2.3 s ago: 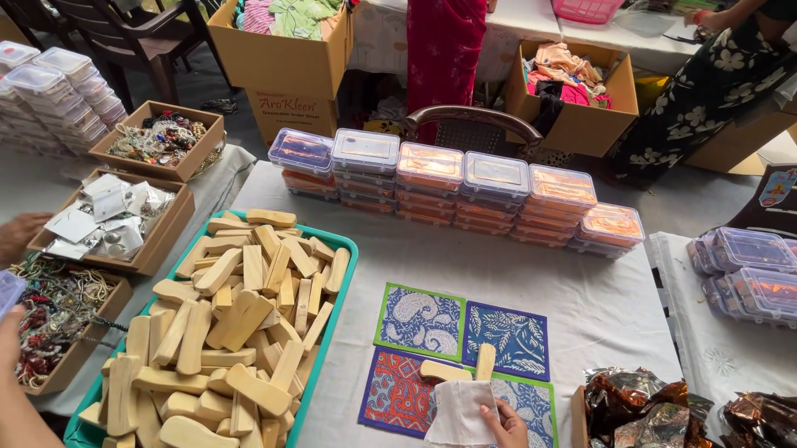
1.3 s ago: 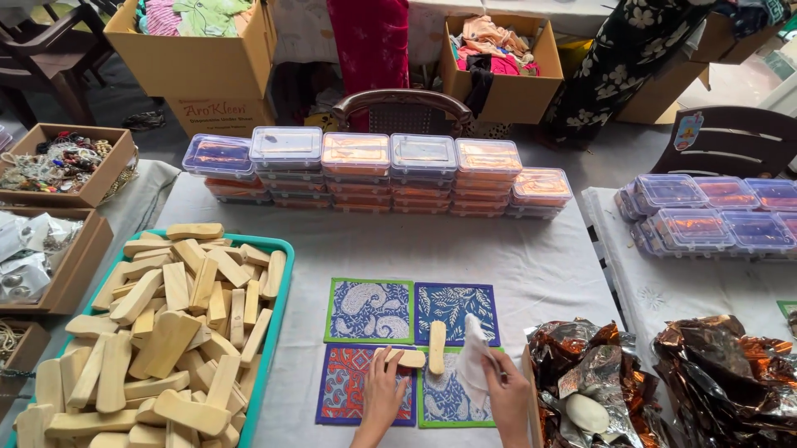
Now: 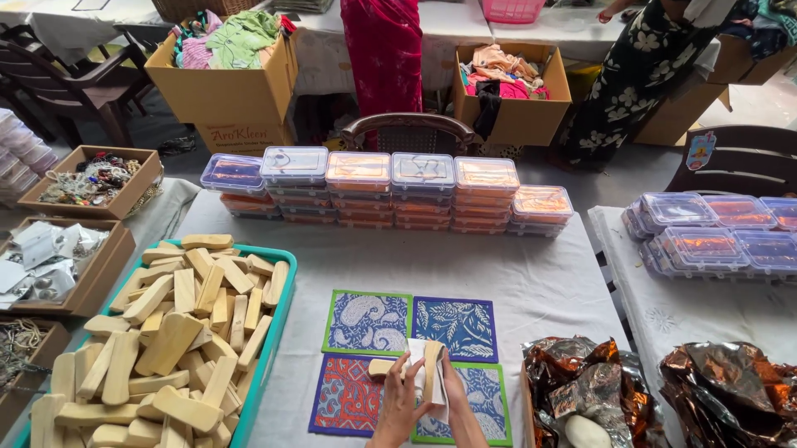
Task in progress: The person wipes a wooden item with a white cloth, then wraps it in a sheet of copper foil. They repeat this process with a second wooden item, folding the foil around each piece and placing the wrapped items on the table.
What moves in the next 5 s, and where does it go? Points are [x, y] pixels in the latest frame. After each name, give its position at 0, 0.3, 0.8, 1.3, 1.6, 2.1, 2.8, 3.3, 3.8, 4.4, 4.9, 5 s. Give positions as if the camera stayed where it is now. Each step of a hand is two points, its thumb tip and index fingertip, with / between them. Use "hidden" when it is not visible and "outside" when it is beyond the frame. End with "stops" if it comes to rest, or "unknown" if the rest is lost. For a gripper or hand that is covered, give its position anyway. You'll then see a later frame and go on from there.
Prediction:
white cloth: [423, 373] [419, 383] [445, 370] [413, 381] [417, 383] [427, 366] [413, 372] [441, 366] [436, 361] [420, 374] [445, 362] [435, 363]
pale wooden block: [432, 370] [414, 358] [444, 386] [419, 359] [407, 361] [401, 367] [422, 353] [413, 373] [440, 387] [412, 353] [442, 391] [438, 391]
left hand: [433, 402]/[420, 357] [423, 392]/[395, 344] [435, 403]/[434, 378] [419, 390]/[381, 349] [407, 367]/[397, 338] [396, 366]/[388, 361] [410, 380]/[386, 356] [402, 371]/[403, 359] [433, 411]/[426, 389] [413, 382]/[369, 331] [439, 409]/[427, 380] [444, 416]/[417, 372]
right hand: [447, 351]/[422, 348] [426, 355]/[409, 354] [466, 353]/[443, 352] [425, 362]/[408, 360] [429, 360]/[413, 361] [445, 358]/[433, 354] [426, 362]/[417, 357] [451, 359]/[441, 356] [454, 359]/[438, 355] [424, 366]/[418, 360] [460, 361]/[446, 358] [451, 362]/[436, 358]

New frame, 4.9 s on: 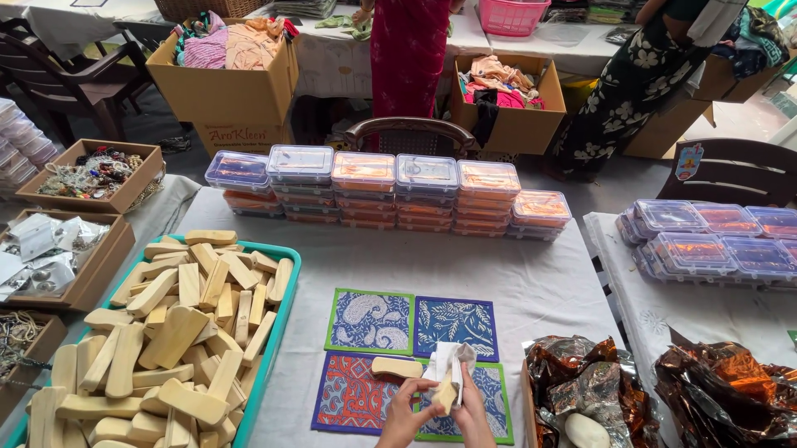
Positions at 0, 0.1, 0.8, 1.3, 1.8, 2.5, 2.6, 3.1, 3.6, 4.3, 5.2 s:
white cloth: [448, 363] [439, 364] [435, 369] [428, 363] [424, 367] [438, 364] [433, 363] [437, 361] [413, 378] [450, 363] [445, 355]
pale wooden block: [446, 391] [443, 389] [412, 375] [426, 383] [412, 356] [420, 374] stops
pale wooden block: [396, 367] [396, 367] [396, 367] [396, 367] [388, 374] [374, 381] [374, 374] [431, 395] [399, 356] [444, 378] [431, 373]
left hand: [444, 406]/[433, 378] [449, 413]/[422, 370] [407, 369]/[410, 361] [431, 399]/[418, 370] [392, 377]/[371, 349] [373, 396]/[360, 378] [376, 386]/[359, 366] [440, 415]/[434, 389] [418, 395]/[382, 346] [449, 405]/[437, 365] [427, 388]/[429, 369]
right hand: [463, 363]/[450, 359] [455, 363]/[439, 359] [444, 362]/[438, 358] [444, 365]/[427, 362] [431, 372]/[433, 349] [446, 359]/[438, 355] [450, 354]/[436, 353] [455, 349]/[444, 341] [416, 365]/[406, 360] [467, 357]/[443, 350] [458, 357]/[448, 355]

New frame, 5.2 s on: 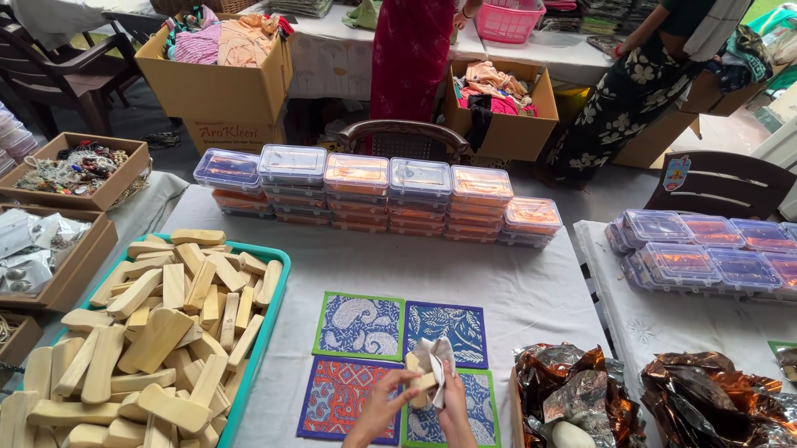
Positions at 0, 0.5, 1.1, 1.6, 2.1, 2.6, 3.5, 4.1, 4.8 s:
white cloth: [436, 361] [411, 367] [413, 370] [424, 362] [411, 358] [408, 372] [416, 370] [420, 374] [418, 389]
pale wooden block: [415, 373] [415, 373] [415, 373] [415, 373] hidden hidden hidden [422, 399] [401, 366]
pale wooden block: [423, 381] [416, 378] [401, 381] [425, 395] [406, 384] [377, 365] stops
left hand: [418, 394]/[420, 375] [420, 409]/[385, 370] [389, 367]/[391, 354] [429, 420]/[395, 370] [419, 411]/[399, 367] [381, 387]/[368, 364] [382, 393]/[382, 380] [420, 423]/[412, 396] [410, 389]/[382, 336]
right hand: [449, 362]/[439, 361] [423, 367]/[411, 366] [421, 372]/[413, 369] [444, 369]/[425, 362] [419, 369]/[412, 362] [420, 373]/[415, 365] [404, 395]/[407, 367] [425, 366]/[430, 353] [420, 380]/[415, 365]

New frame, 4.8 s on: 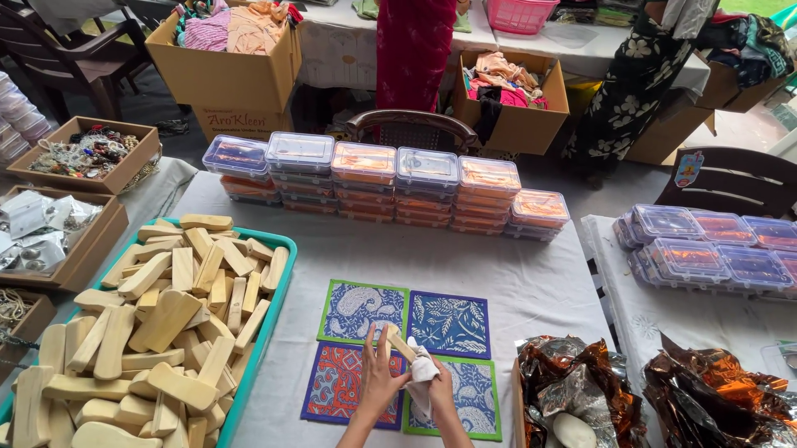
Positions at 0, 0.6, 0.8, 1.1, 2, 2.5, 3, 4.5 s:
white cloth: [421, 375] [460, 356] [428, 353] [355, 363] [283, 357] stops
pale wooden block: [405, 350] [411, 370] [409, 371] [406, 373] [405, 375] [414, 374] [420, 363] [424, 364]
pale wooden block: [385, 347] [385, 347] [385, 347] [385, 347] [385, 343] [389, 355] [386, 352] [411, 352]
left hand: [414, 373]/[387, 321] [411, 393]/[412, 379] [409, 372]/[406, 357] [340, 361]/[331, 353] [398, 362]/[393, 344] [378, 356]/[371, 345] [392, 365]/[378, 350] [405, 375]/[401, 344]
right hand: [423, 366]/[419, 351] [454, 362]/[476, 344] [421, 369]/[441, 339] [374, 407]/[381, 359] [401, 383]/[415, 360] [416, 387]/[429, 370] [423, 386]/[428, 357] [422, 368]/[427, 355]

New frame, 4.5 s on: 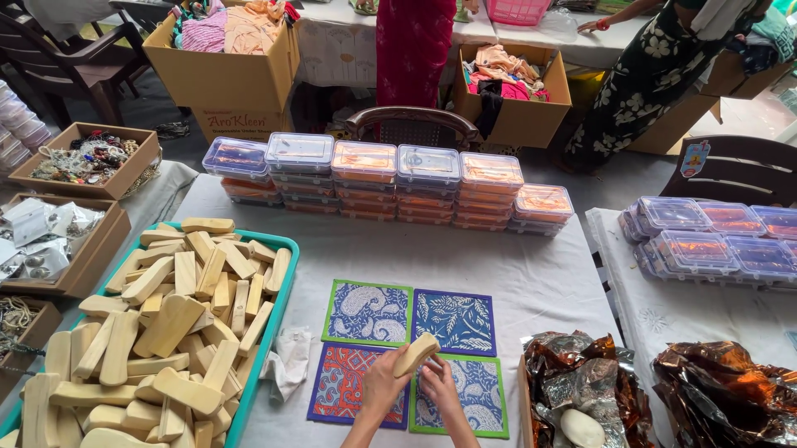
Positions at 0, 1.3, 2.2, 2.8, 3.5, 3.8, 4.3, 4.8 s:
pale wooden block: [430, 363] [410, 359] [408, 365] stops
left hand: [410, 376]/[406, 344] [388, 364]/[398, 340] [393, 371]/[395, 339] [391, 373]/[399, 346] [389, 370]/[398, 345] [390, 374]/[397, 348] [390, 372]/[395, 346] [394, 368]/[385, 338]
right hand: [427, 368]/[433, 354] [428, 366]/[427, 345] [420, 375]/[420, 338] [424, 369]/[418, 347] [422, 371]/[420, 350] [422, 373]/[419, 351] [424, 372]/[421, 350] [521, 359]/[527, 346]

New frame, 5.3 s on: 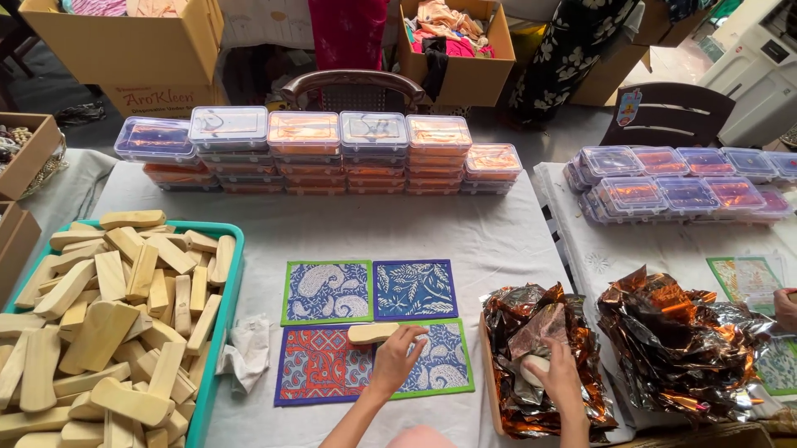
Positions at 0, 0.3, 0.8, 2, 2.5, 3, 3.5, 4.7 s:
pale wooden block: [374, 332] [374, 332] [374, 332] [374, 332] [374, 332] hidden hidden [412, 357]
copper foil sheet: [539, 336] [539, 336] [546, 339] [446, 299] [391, 303] [388, 327] [349, 319] [341, 332]
left hand: [427, 342]/[425, 332] [497, 348]/[491, 345] [524, 349]/[519, 326] [455, 288]/[454, 289] [422, 324]/[422, 321] [387, 335]/[393, 283] [337, 300]/[324, 293] [383, 370]/[384, 343]
right hand: [521, 367]/[542, 339] [521, 384]/[534, 355] [527, 383]/[547, 359] [533, 378]/[550, 359] [420, 347]/[437, 314] [413, 328]/[409, 318] [390, 327]/[416, 285] [423, 374]/[426, 352]

